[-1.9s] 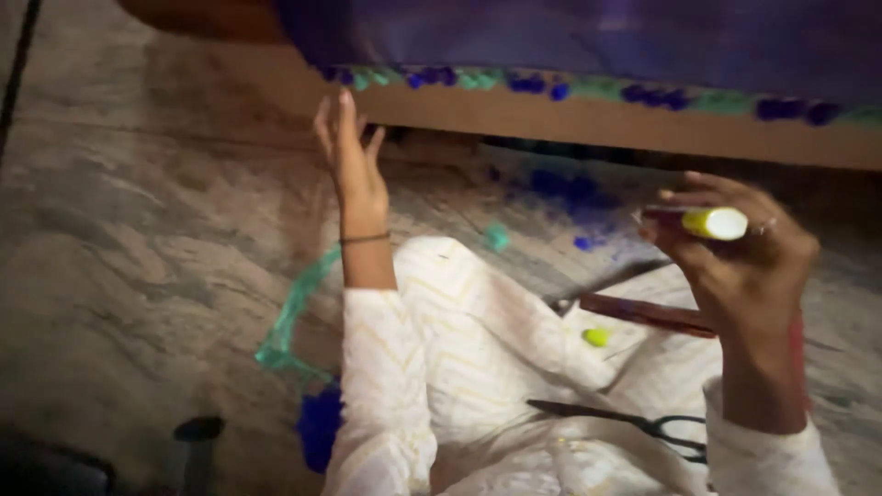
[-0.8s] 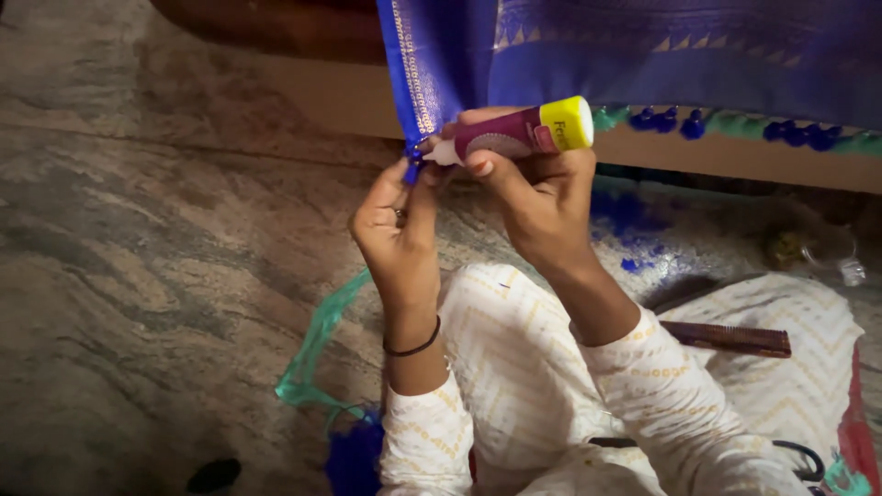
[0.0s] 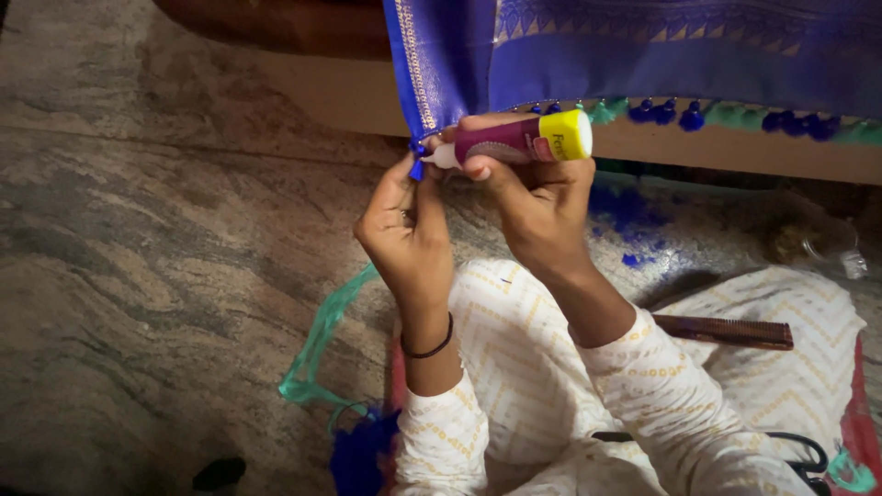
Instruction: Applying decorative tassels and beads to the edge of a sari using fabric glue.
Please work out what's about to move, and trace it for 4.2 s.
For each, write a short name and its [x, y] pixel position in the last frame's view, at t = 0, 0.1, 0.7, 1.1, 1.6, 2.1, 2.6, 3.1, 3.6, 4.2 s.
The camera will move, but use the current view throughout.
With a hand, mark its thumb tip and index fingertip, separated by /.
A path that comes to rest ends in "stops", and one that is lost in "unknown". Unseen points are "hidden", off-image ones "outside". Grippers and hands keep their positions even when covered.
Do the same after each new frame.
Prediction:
purple and yellow glue bottle: [513, 142] [511, 141] [509, 151] [509, 155] [517, 156] [514, 157] [514, 162] [568, 149] [573, 154] [579, 153]
left hand: [432, 170]/[424, 144] [433, 170]/[425, 141] [431, 167]/[429, 144] [434, 168]/[433, 147] [436, 170]/[436, 150] [438, 169]/[436, 150] [438, 171]/[435, 150] [493, 211]/[477, 188] [515, 213]/[509, 204] [522, 217]/[516, 208]
right hand: [471, 159]/[470, 122] [470, 158]/[471, 123] [466, 165]/[471, 126] [467, 167]/[475, 132] [472, 164]/[475, 135] [474, 165]/[478, 135] [474, 168]/[484, 139] [584, 151]/[535, 145] [590, 151]/[541, 153] [594, 151]/[549, 155]

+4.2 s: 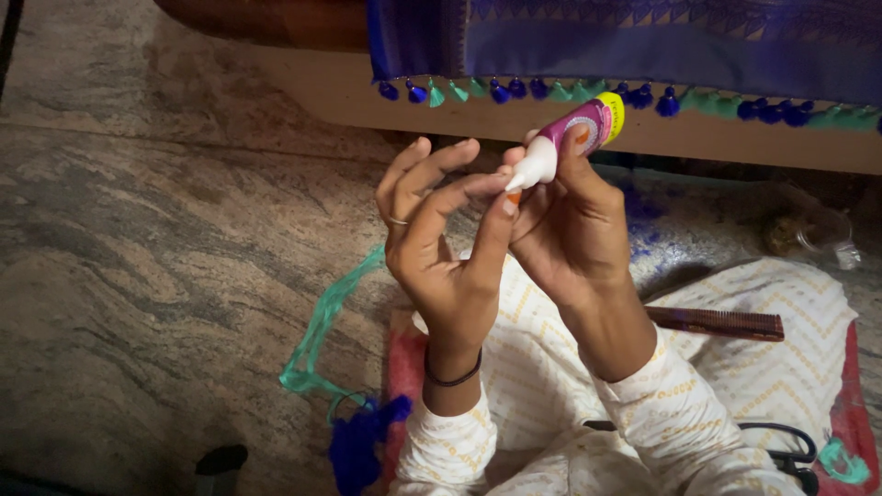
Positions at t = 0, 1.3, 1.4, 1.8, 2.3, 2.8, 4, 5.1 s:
purple and yellow glue bottle: [569, 138] [543, 221] [545, 231] [528, 248] [524, 250] [557, 232] [559, 225] [563, 224]
left hand: [510, 199]/[504, 190] [476, 262]/[466, 232] [457, 290]/[453, 267] [476, 291]/[458, 266] [478, 294]/[460, 267] [487, 292]/[474, 264] [496, 265]/[500, 257] [498, 265]/[503, 259]
right hand: [584, 135]/[540, 139] [534, 221]/[530, 222] [530, 233]/[528, 237] [511, 254]/[509, 258] [502, 261]/[502, 260] [549, 231]/[541, 234] [551, 227]/[539, 233] [556, 225]/[543, 233]

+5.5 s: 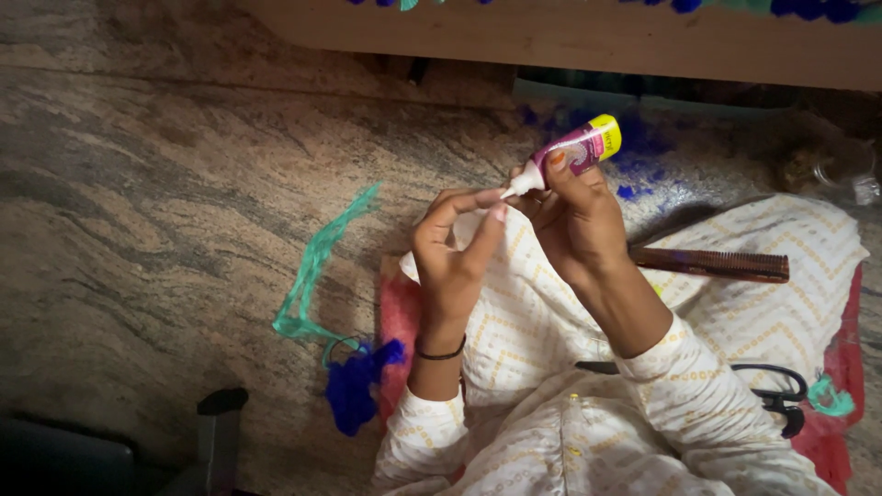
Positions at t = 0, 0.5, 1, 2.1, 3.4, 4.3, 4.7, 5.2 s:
purple and yellow glue bottle: [571, 153] [582, 160] [579, 158] [622, 152] [625, 134] [547, 58] outside [462, 37]
blue sari with tassel edging: [744, 6] [744, 6] [744, 6] [744, 6] [744, 6] [744, 6] outside outside
left hand: [496, 209]/[504, 198] [521, 214]/[506, 203] [521, 219]/[509, 203] [431, 221]/[486, 166] [486, 217]/[478, 196] [326, 20]/[354, 39] [402, 43]/[413, 34] [386, 60]/[404, 42]
right hand: [558, 156]/[546, 163] [581, 164]/[551, 171] [586, 162]/[548, 167] [615, 159]/[590, 154] [605, 132]/[601, 134] [530, 65]/[517, 46] [456, 5]/outside [411, 63]/[427, 19]

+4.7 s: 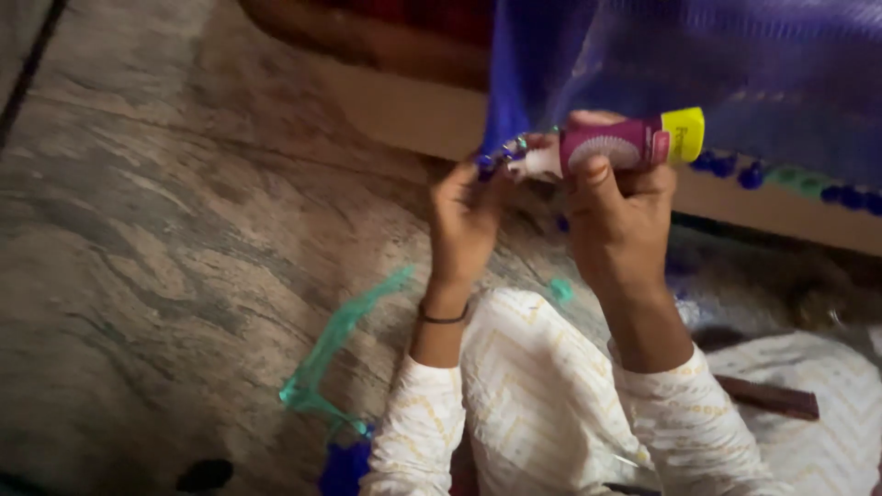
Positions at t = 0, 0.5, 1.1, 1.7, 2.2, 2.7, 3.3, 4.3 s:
purple and yellow glue bottle: [615, 145] [598, 186] [615, 191] [592, 219] [623, 177] [605, 192] [675, 160] [608, 192]
blue sari with tassel edging: [682, 72] [676, 76] [677, 82] [680, 81] [682, 84] [681, 86] [675, 81] [680, 92]
left hand: [505, 164]/[512, 157] [508, 183]/[525, 171] [509, 186]/[521, 172] [508, 189]/[519, 171] [506, 187]/[527, 182] [511, 197]/[518, 181] [487, 180]/[488, 152] [526, 191]/[400, 170]
right hand: [596, 162]/[581, 127] [552, 199]/[565, 165] [574, 204]/[584, 167] [539, 214]/[567, 185] [586, 188]/[590, 161] [557, 193]/[574, 170] [645, 166]/[634, 142] [562, 194]/[582, 170]

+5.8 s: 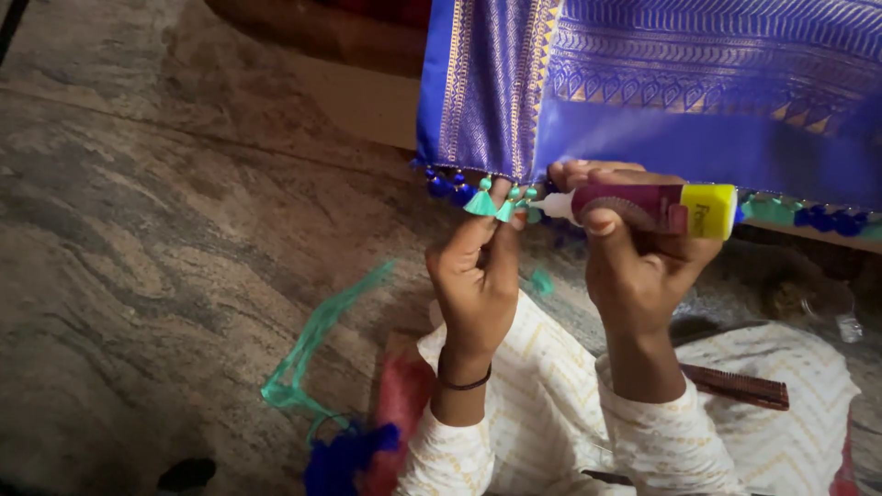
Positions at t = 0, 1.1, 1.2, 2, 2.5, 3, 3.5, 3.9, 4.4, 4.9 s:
purple and yellow glue bottle: [639, 208] [621, 202] [617, 203] [677, 182] [661, 190] [660, 190] [648, 198] [635, 207] [745, 194] [712, 201]
blue sari with tassel edging: [648, 96] [649, 101] [647, 103] [666, 91] [653, 99] [652, 101] [653, 102] [653, 106] [685, 95] [677, 101]
left hand: [510, 219]/[506, 179] [508, 218]/[504, 177] [509, 215]/[504, 174] [539, 184]/[541, 168] [539, 200]/[524, 163] [542, 200]/[524, 164] [542, 206]/[526, 171] [542, 210]/[523, 171] [600, 192]/[569, 132] [584, 195]/[596, 180]
right hand: [595, 207]/[602, 187] [570, 203]/[587, 179] [566, 202]/[584, 182] [643, 180]/[644, 152] [619, 180]/[631, 160] [617, 180]/[627, 162] [604, 190]/[617, 177] [585, 199]/[604, 185] [719, 190]/[716, 173] [675, 188]/[683, 175]

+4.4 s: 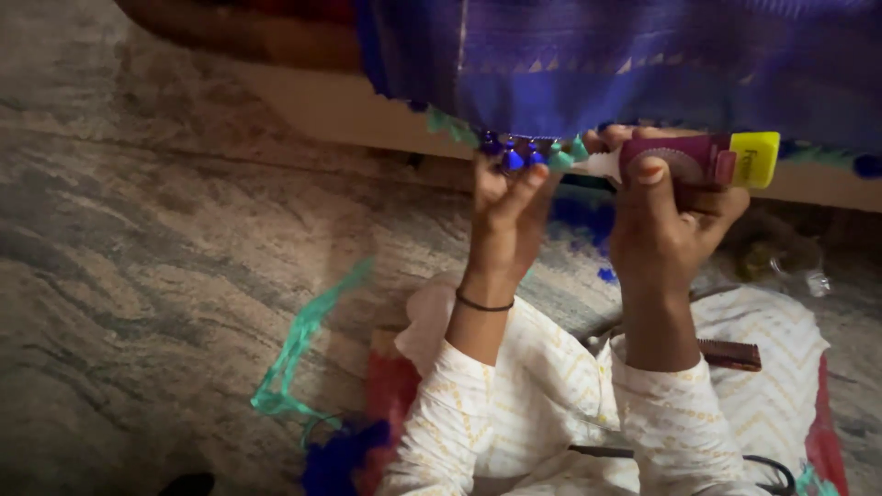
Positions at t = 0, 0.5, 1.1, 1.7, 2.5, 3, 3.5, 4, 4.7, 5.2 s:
purple and yellow glue bottle: [681, 161] [654, 170] [660, 177] [629, 190] [731, 180] [685, 202] [691, 203] [733, 197] [741, 206] [741, 204]
blue sari with tassel edging: [620, 66] [615, 73] [611, 76] [614, 81] [647, 75] [639, 87] [640, 88] [638, 88] [643, 89] [649, 89]
left hand: [549, 171]/[514, 114] [536, 175]/[546, 159] [542, 186]/[537, 159] [540, 193]/[536, 163] [582, 182]/[593, 166] [572, 198]/[574, 170] [574, 197]/[579, 169] [579, 197]/[583, 173] [590, 200]/[597, 178] [595, 201]/[607, 175]
right hand: [655, 159]/[654, 142] [618, 160]/[626, 147] [613, 166]/[622, 154] [579, 179]/[606, 161] [696, 175]/[694, 161] [635, 195]/[649, 178] [638, 194]/[654, 180] [691, 194]/[696, 171] [692, 191]/[715, 169] [696, 191]/[718, 170]

